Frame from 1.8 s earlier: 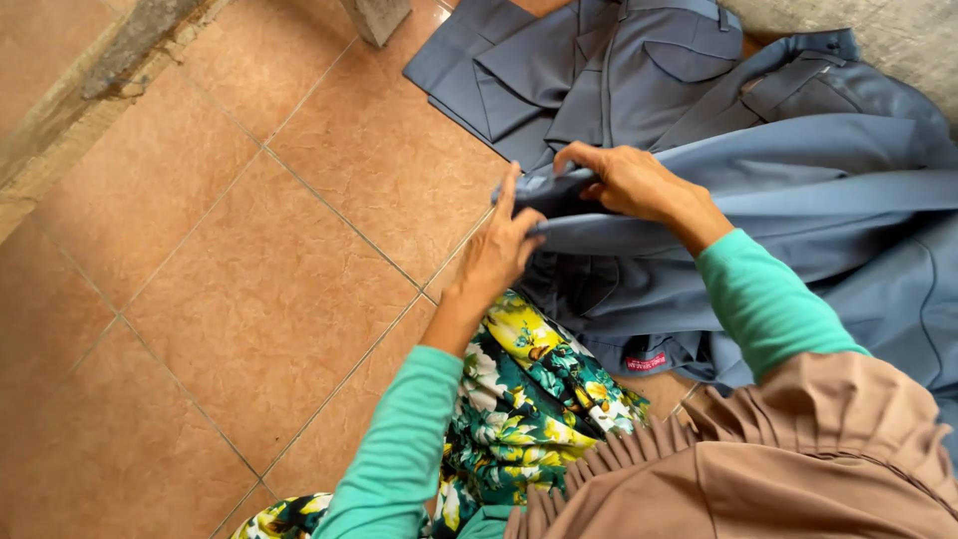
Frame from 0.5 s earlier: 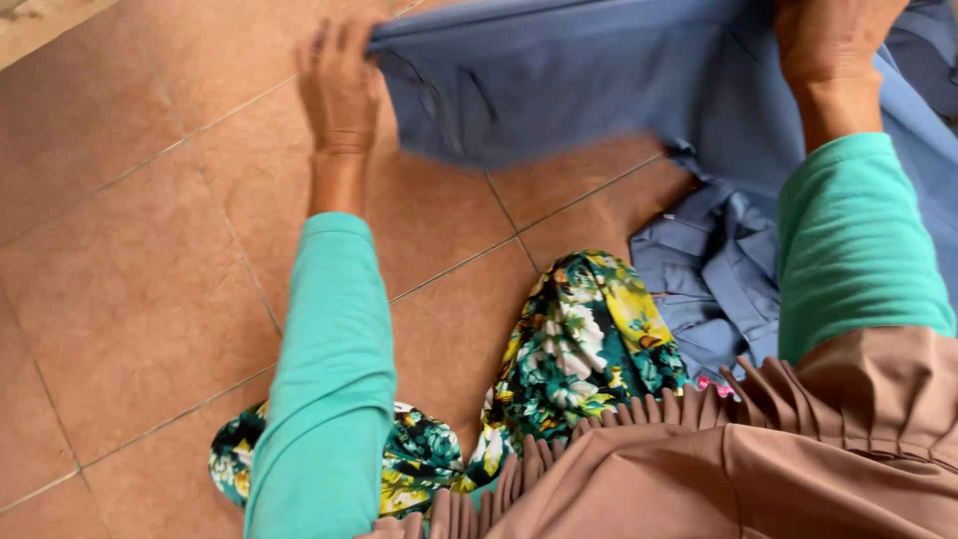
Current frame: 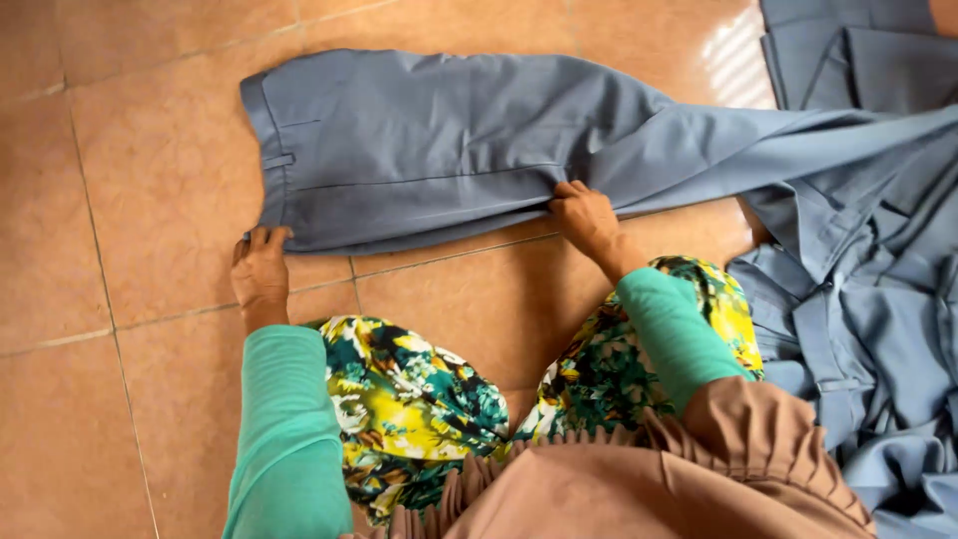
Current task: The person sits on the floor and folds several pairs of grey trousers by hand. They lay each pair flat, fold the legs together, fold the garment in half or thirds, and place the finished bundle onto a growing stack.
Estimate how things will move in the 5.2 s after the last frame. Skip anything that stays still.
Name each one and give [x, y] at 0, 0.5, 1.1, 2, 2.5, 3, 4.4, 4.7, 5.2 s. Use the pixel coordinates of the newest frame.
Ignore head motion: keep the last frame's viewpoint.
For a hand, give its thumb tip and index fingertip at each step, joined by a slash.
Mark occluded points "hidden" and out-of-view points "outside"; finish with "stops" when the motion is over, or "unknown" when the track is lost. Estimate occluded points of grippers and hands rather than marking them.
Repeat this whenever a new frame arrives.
grey trousers: [576, 142] [428, 176] [384, 178] [376, 201] [383, 196] [379, 197] [406, 204] [413, 192] [449, 185]
left hand: [271, 242]/[285, 235] [339, 235]/[369, 278] [264, 203]/[312, 192] [242, 258]/[224, 273] [406, 280]/[401, 244] [311, 253]/[322, 233] [382, 299]/[375, 249] [388, 295]/[388, 250] [515, 297]/[519, 254]
right hand: [553, 207]/[555, 215] [420, 243]/[426, 250] [550, 209]/[545, 204] [547, 233]/[555, 217] [575, 181]/[601, 151] [594, 91]/[591, 91] [602, 189]/[620, 170] [643, 184]/[666, 177] [714, 148]/[734, 130]

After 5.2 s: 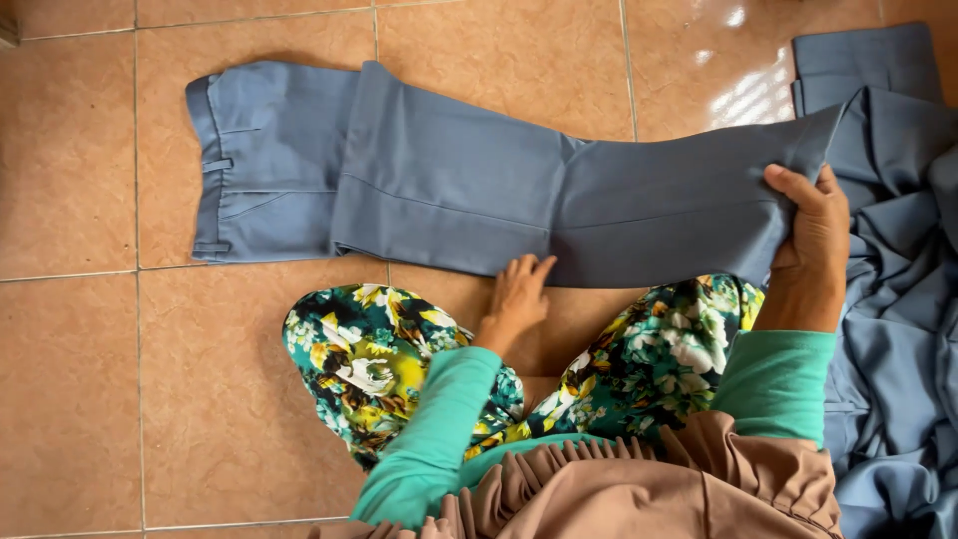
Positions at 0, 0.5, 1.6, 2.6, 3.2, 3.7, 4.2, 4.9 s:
grey trousers: [494, 183] [425, 175] [466, 190] [535, 205] [542, 197] [536, 211] [520, 221] [505, 180]
left hand: [543, 296]/[553, 256] [451, 209]/[482, 210] [463, 253]/[462, 227] [594, 342]/[601, 333] [455, 227]/[451, 221] [459, 258]/[425, 247] [462, 261]/[455, 260] [539, 206]/[539, 193]
right hand: [769, 170]/[787, 158] [533, 168]/[547, 137] [647, 221]/[651, 200] [554, 277]/[564, 240] [571, 269]/[576, 233] [562, 270]/[573, 231] [542, 329]/[555, 250] [549, 279]/[544, 263]

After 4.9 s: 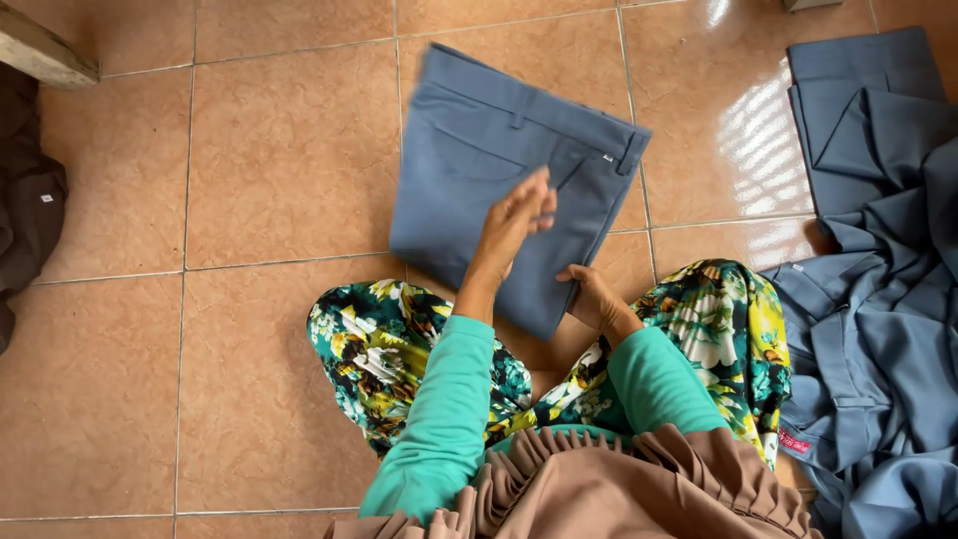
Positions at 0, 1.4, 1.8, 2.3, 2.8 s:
grey trousers: [512, 180] [251, 255] [197, 387] [213, 379] [184, 384]
left hand: [538, 191]/[539, 182] [188, 315]/[183, 306] [228, 460]/[191, 483] [260, 457]/[205, 480] [252, 346]/[206, 349]
right hand: [556, 273]/[553, 260] [349, 137]/[359, 104] [274, 296]/[274, 265] [308, 293]/[302, 270] [276, 320]/[256, 285]

